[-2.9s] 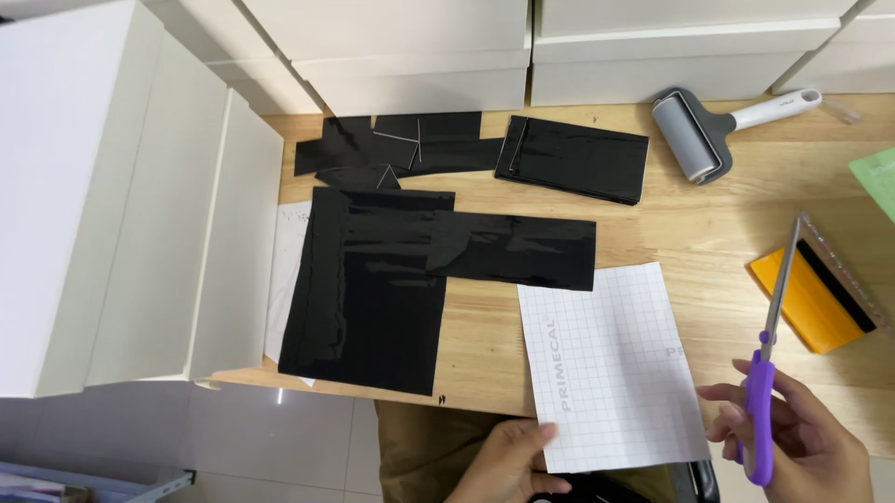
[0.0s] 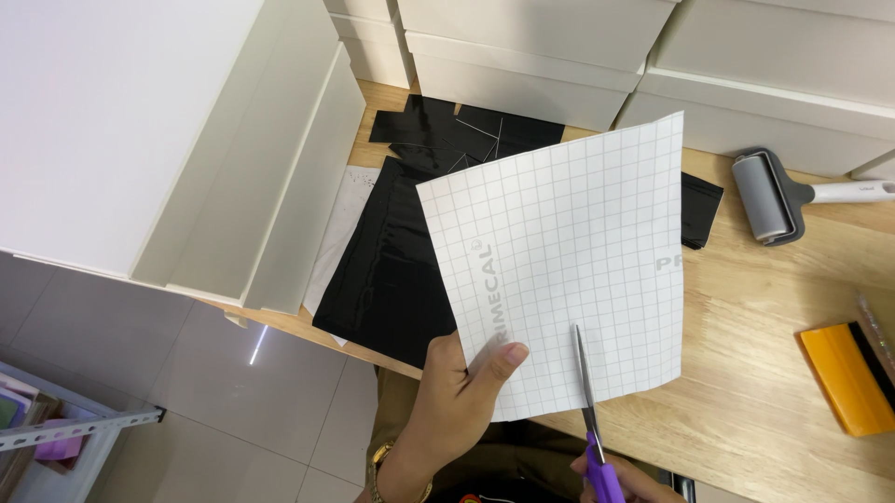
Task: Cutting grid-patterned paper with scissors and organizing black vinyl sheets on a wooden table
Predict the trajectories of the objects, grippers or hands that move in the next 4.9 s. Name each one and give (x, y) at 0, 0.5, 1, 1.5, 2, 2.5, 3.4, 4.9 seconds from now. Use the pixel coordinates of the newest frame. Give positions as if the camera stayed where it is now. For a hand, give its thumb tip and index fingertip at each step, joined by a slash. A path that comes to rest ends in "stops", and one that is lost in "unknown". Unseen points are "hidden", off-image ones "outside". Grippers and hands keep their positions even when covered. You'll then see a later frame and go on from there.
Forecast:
purple-handled scissors: hidden hidden (616, 424) (626, 403) (640, 383) (800, 369) (781, 392) (781, 392)
small grid-backed black vinyl sheet: (566, 272) (596, 309) (603, 330) (598, 358) (613, 376) (486, 323) (557, 263) (530, 405)
grid-backed black vinyl strip: hidden hidden hidden hidden hidden (647, 387) (882, 388) hidden
left hand: (522, 344)/(506, 365) (550, 366)/(554, 368) (567, 382)/(572, 363) (582, 400)/(587, 392) (598, 424)/(601, 404) (513, 376)/(517, 361) (498, 278)/(551, 256) (546, 463)/(548, 443)

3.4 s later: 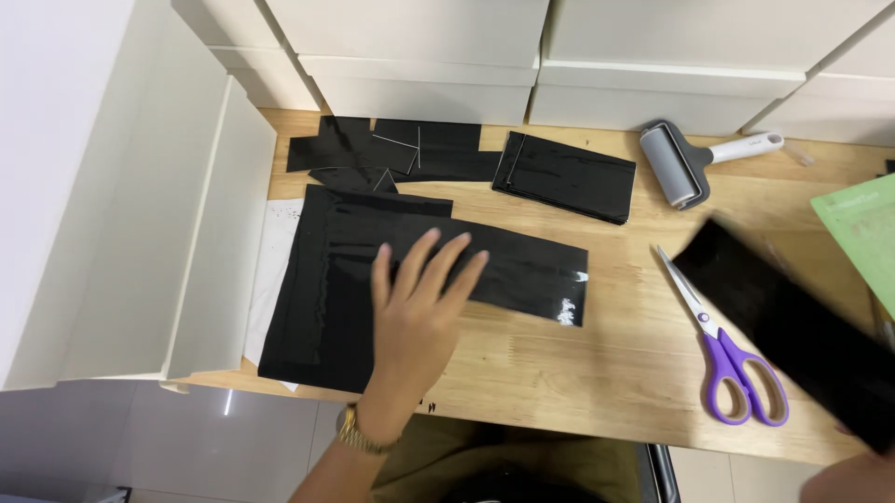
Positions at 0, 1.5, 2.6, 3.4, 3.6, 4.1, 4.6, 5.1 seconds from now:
small grid-backed black vinyl sheet: (489, 268) (495, 408) (462, 344) (433, 335) (467, 303) hidden hidden hidden
large grid-backed black vinyl sheet: (336, 291) (336, 291) (336, 291) (336, 291) (336, 291) (336, 291) (336, 291) (354, 295)
stack of black vinyl strips: (565, 176) (565, 176) (565, 176) (573, 194) (547, 310) (525, 328) (500, 280) (538, 189)
left hand: (436, 294)/(482, 263) (519, 462)/(519, 441) (474, 393)/(453, 343) (438, 382)/(407, 338) (449, 347)/(446, 309) (497, 358)/(496, 320) (486, 364)/(456, 317) (374, 374)/(267, 365)
right hand: (784, 373)/(753, 418) (529, 453)/(529, 389) (591, 297)/(582, 255) (591, 212)/(588, 170) (551, 320)/(553, 296) (526, 349)/(529, 321) (553, 298)/(551, 285) (566, 177)/(545, 138)

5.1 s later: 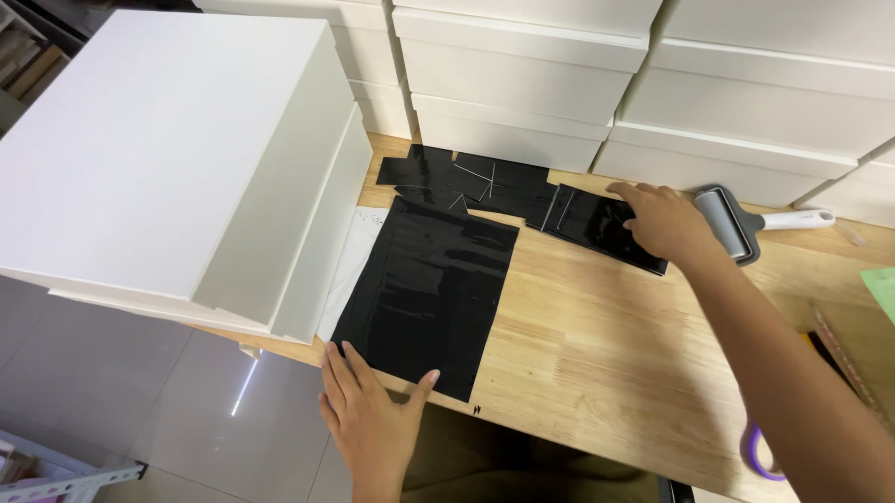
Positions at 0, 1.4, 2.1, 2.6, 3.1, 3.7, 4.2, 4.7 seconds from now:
purple-handled scissors: hidden (775, 423) (654, 457) (534, 490) (532, 482) (532, 482) (532, 483) (538, 489)
large grid-backed black vinyl sheet: (425, 298) (459, 318) (496, 348) (519, 329) (526, 336) (526, 337) (526, 340) (522, 350)
left hand: (435, 371)/(342, 346) (401, 452)/(407, 464) (435, 398)/(398, 338) (452, 396)/(412, 335) (458, 404)/(420, 341) stops
right hand: (632, 222)/(616, 186) (791, 477)/(809, 448) unknown

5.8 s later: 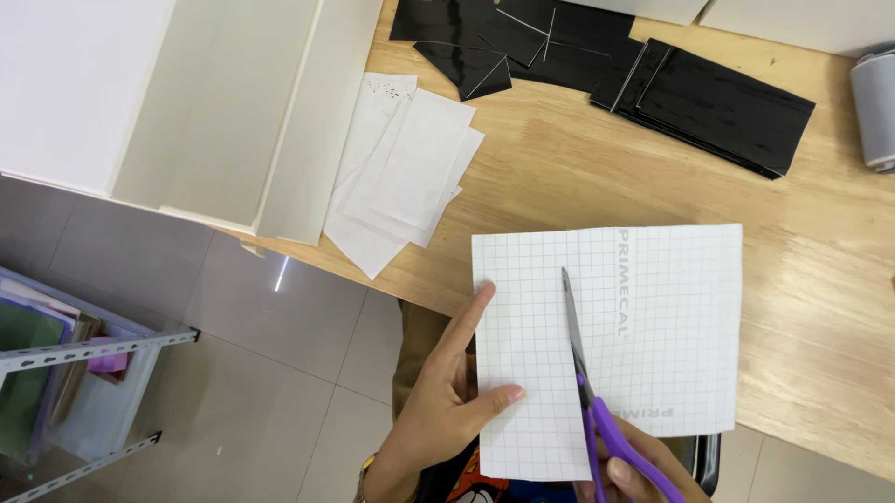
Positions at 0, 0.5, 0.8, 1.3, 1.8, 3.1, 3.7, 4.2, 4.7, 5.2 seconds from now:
purple-handled scissors: (587, 391) (582, 388) (586, 369) (587, 319) (786, 325) (627, 423) (623, 413) (636, 409) (632, 412) (644, 397)
large grid-backed black vinyl sheet: (606, 342) (601, 336) (610, 352) (615, 345) (637, 330) (615, 234) (599, 234) (614, 271) (597, 286) (627, 330)
left hand: (520, 387)/(491, 287) (522, 379)/(487, 284) (529, 391)/(495, 291) (534, 390)/(499, 289) (482, 261)/(458, 205) (554, 359)/(558, 349) (550, 356)/(554, 346) (575, 370)/(575, 354) (574, 365)/(556, 293) (588, 409)/(549, 286)
right hand: (608, 464)/(563, 437) (586, 455)/(564, 397) (585, 423)/(560, 380) (580, 365)/(544, 339) (732, 381)/(728, 338) (631, 418)/(600, 444) (620, 475)/(598, 441) (632, 489)/(603, 431) (648, 487)/(601, 441) (658, 463)/(604, 405)

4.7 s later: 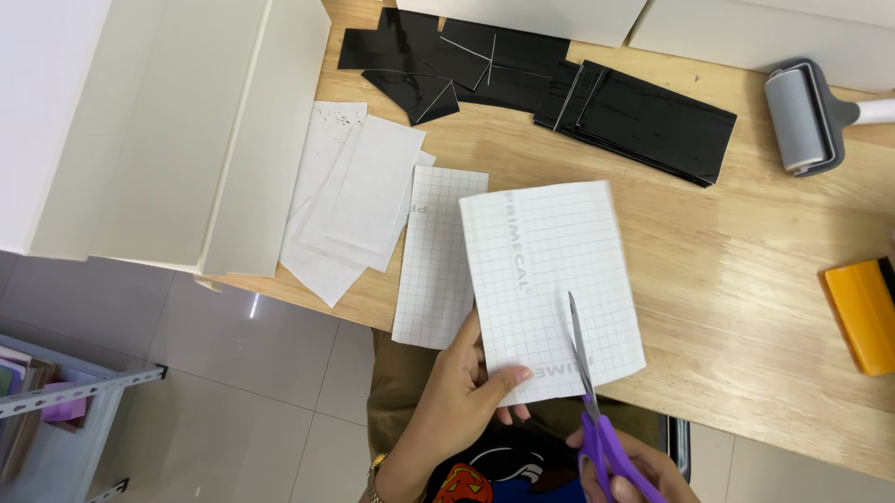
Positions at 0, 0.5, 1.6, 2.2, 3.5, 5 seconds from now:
purple-handled scissors: (592, 409) (601, 395) (606, 359) (692, 307) (780, 318) (780, 318)
large grid-backed black vinyl sheet: (551, 291) (580, 331) (591, 351) (484, 307) (516, 401) (460, 329)
stack of black vinyl strips: (646, 122) (646, 122) (646, 122) (646, 122) (646, 122) (645, 147)
grid-backed black vinyl strip: hidden hidden hidden (625, 357) (702, 279) hidden
left hand: (531, 369)/(512, 300) (544, 411)/(504, 293) (561, 429)/(518, 309) (489, 367)/(434, 282) (409, 368)/(427, 372) (383, 368)/(363, 345)
right hand: (609, 481)/(566, 440) (615, 456)/(567, 405) (598, 393)/(583, 360) (674, 365)/(680, 312) (789, 344)/(835, 317) (647, 159)/(661, 106)

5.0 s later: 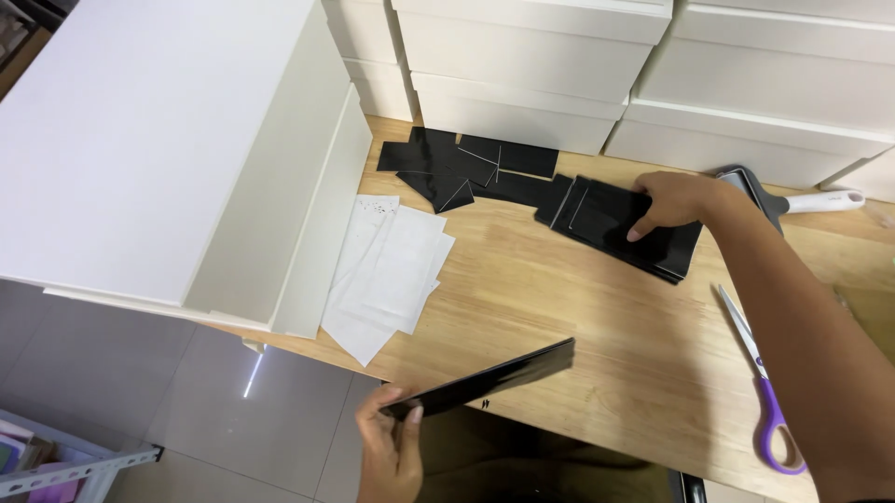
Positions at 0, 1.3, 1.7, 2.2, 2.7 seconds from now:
stack of black vinyl strips: (626, 226) (579, 300) (579, 303) (665, 327) (672, 218)
long narrow black vinyl offcut: (517, 190) (517, 190) (517, 190) (517, 190) (522, 165)
left hand: (416, 414)/(399, 392) (556, 335)/(544, 304) (551, 342)/(548, 317) (568, 279)/(568, 230) (587, 221)/(570, 180)
right hand: (630, 236)/(637, 196) (565, 335)/(581, 295) (571, 342)/(573, 321) (723, 352)/(709, 330) (711, 232)/(694, 209)

